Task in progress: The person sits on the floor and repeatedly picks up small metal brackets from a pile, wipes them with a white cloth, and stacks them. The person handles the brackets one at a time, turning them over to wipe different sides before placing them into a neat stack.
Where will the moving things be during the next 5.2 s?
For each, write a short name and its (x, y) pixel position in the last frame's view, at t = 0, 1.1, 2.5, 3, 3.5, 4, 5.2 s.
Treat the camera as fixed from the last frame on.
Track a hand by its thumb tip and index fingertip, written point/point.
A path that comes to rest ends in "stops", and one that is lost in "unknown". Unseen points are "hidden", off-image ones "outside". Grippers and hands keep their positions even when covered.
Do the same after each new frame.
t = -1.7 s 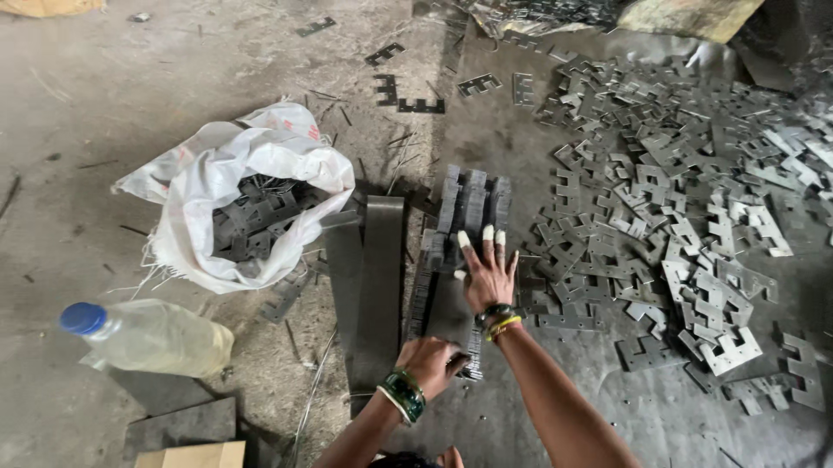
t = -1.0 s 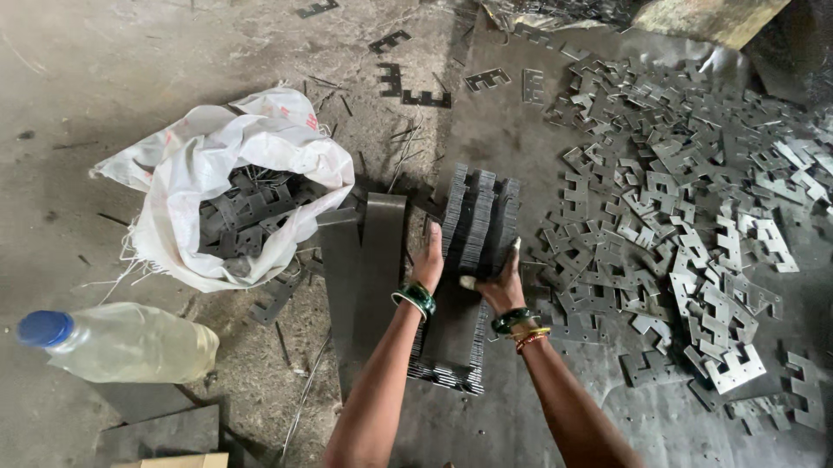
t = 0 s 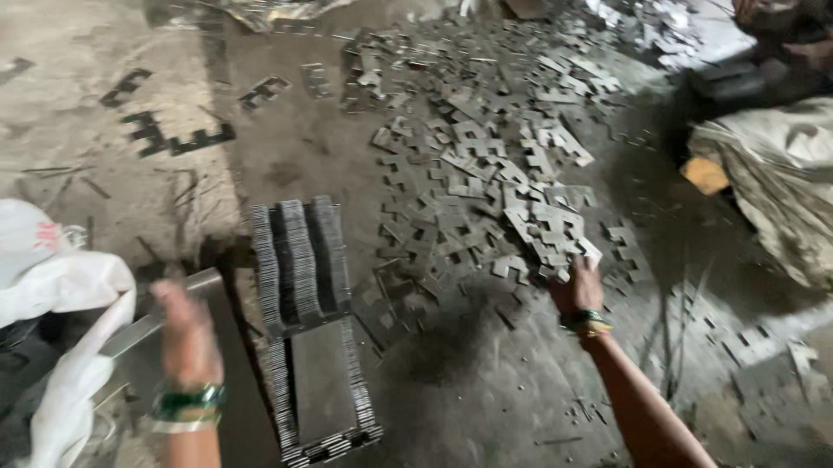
V-shaped wire rake: (679, 325) (530, 113) (634, 333) (649, 119) (592, 154) (609, 254) (732, 290)
left hand: (168, 291)/(178, 275) (436, 374)/(436, 370) (450, 340)/(446, 336) (469, 328)/(460, 322) (484, 333)/(478, 333) (510, 337)/(491, 331) (424, 325)/(419, 318)
right hand: (562, 274)/(568, 257) (522, 158)/(531, 152) (669, 385)/(666, 351) (636, 164)/(656, 162) (576, 193)/(580, 187) (643, 336)/(641, 302) (743, 336)/(748, 307)

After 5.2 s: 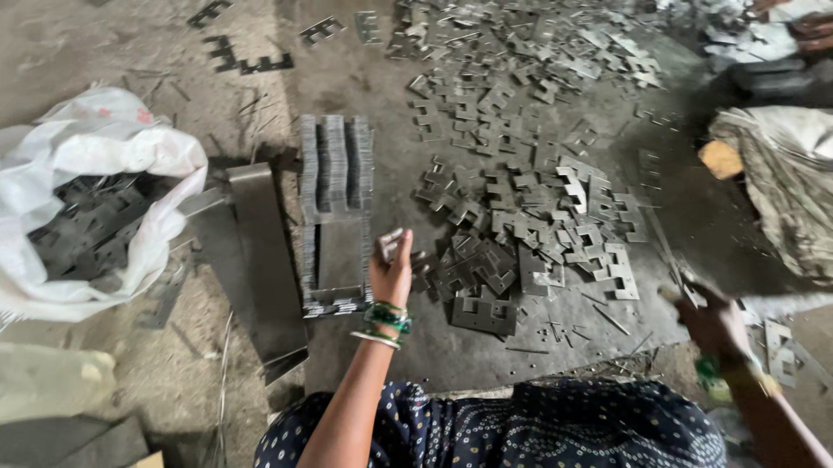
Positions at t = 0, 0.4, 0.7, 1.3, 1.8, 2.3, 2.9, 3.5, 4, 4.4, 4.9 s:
V-shaped wire rake: (664, 250) (641, 267) (650, 259) stops
handful of E-shaped metal plates: hidden hidden hidden (474, 301) (480, 304) (478, 310) (475, 311) (441, 299) (432, 289) (436, 287) (426, 280)
left hand: (404, 233)/(402, 232) (429, 235)/(424, 234) (450, 246)/(443, 246) (469, 264)/(470, 272) (474, 279)/(477, 283) (462, 272)/(466, 272) (458, 275)/(458, 281) (441, 272)/(441, 289) (435, 268)/(430, 273) (416, 255)/(415, 257) (419, 263)/(415, 262)
right hand: (675, 303)/(687, 283) (628, 330)/(637, 312) (680, 409)/(681, 371) (581, 307)/(581, 278) (545, 285)/(551, 282) (544, 290)/(529, 269) (525, 275)/(514, 259) (497, 241)/(499, 223) (497, 247)/(498, 234) (480, 258)/(478, 233) (470, 228)/(480, 215)

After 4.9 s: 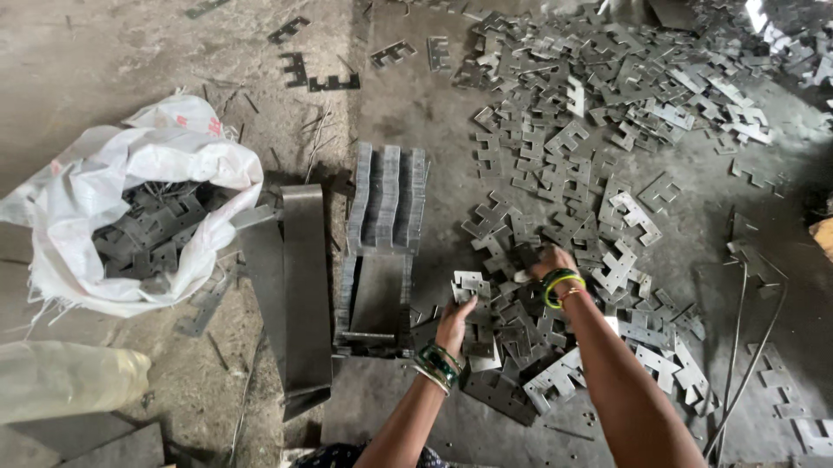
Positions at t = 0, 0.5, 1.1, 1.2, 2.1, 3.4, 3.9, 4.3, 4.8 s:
handful of E-shaped metal plates: (475, 316) (471, 320) (472, 319) (475, 317) (475, 298) (470, 296) (480, 305) (481, 312) (480, 313)
left hand: (471, 297)/(467, 294) (447, 287)/(449, 278) (444, 284)/(468, 286) (443, 281)/(479, 290) (445, 278)/(453, 269) (451, 279)/(458, 271) (471, 283)/(479, 279) (464, 279)/(477, 279) (461, 283)/(467, 277)
right hand: (530, 266)/(543, 253) (511, 277)/(515, 245) (523, 263)/(512, 251) (517, 264)/(502, 252) (530, 309)/(531, 280) (556, 306)/(570, 299) (550, 312)/(556, 304) (533, 305)/(544, 279) (536, 318)/(534, 297)

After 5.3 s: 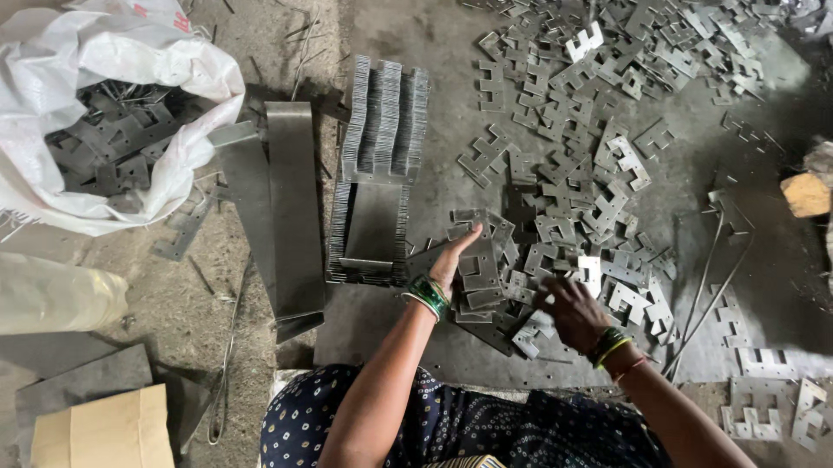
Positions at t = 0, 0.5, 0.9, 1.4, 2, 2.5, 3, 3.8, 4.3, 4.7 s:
handful of E-shaped metal plates: (478, 260) (476, 260) (482, 268) (475, 262) (479, 260) (470, 259) (469, 258) (495, 276) (488, 229) (428, 196)
left hand: (472, 229)/(478, 226) (469, 228)/(475, 223) (473, 227)/(489, 228) (467, 241)/(484, 236) (464, 229)/(473, 224) (462, 233)/(475, 225) (466, 239)/(483, 234) (483, 258)/(496, 260) (487, 255)/(486, 234) (426, 217)/(425, 154)
right hand: (547, 306)/(527, 288) (557, 323)/(533, 312) (549, 301)/(544, 279) (498, 332)/(501, 309) (513, 311)/(523, 270) (511, 310)/(520, 269) (507, 308)/(518, 298) (592, 314)/(609, 289) (532, 252)/(537, 221) (425, 220)/(446, 179)

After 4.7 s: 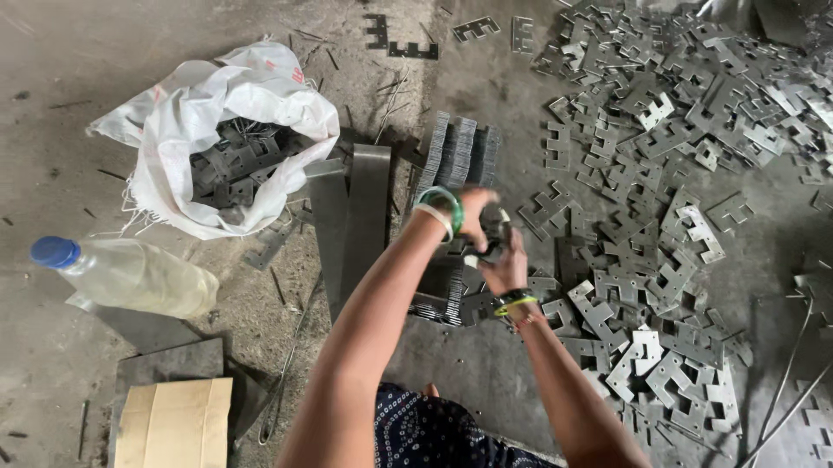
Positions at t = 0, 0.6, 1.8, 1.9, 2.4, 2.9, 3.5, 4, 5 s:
long stack of E-shaped metal plates: (458, 162) (460, 178) (472, 180) stops
handful of E-shaped metal plates: (488, 234) (451, 239) hidden hidden hidden hidden hidden hidden hidden
small bunch of E-shaped metal plates: hidden hidden hidden (554, 306) (538, 328) (544, 337) (546, 343) (561, 339) (549, 341)
left hand: (484, 250)/(490, 199) (429, 248)/(399, 189) (545, 291)/(536, 297) (542, 279)/(537, 283) (545, 290)/(553, 289) (568, 307)/(568, 319) (566, 315)/(564, 322) (563, 311)/(571, 320) (561, 314)/(565, 319)
right hand: (484, 254)/(505, 222) (456, 255)/(498, 223) (607, 309)/(613, 301) (601, 312)/(608, 297) (617, 342)/(621, 310) (650, 373)/(668, 369) (721, 353)/(727, 335) (655, 370)/(666, 372) (647, 362)/(665, 354)

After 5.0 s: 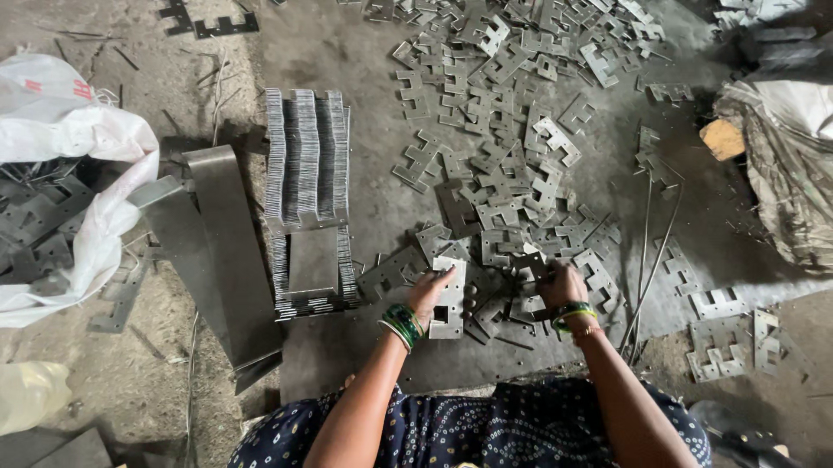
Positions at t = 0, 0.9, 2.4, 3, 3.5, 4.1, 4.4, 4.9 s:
left hand: (450, 269)/(456, 270) (445, 259)/(451, 256) (434, 261)/(449, 258) (432, 257)/(444, 257) (448, 269)/(449, 259) (429, 263)/(433, 252) (423, 262)/(423, 259) (442, 273)/(451, 269)
right hand: (534, 284)/(546, 270) (532, 284)/(550, 271) (498, 310)/(489, 302) (536, 288)/(535, 286) (600, 287)/(609, 268) (554, 294)/(567, 276) (561, 292)/(574, 278) (580, 246)/(596, 244)

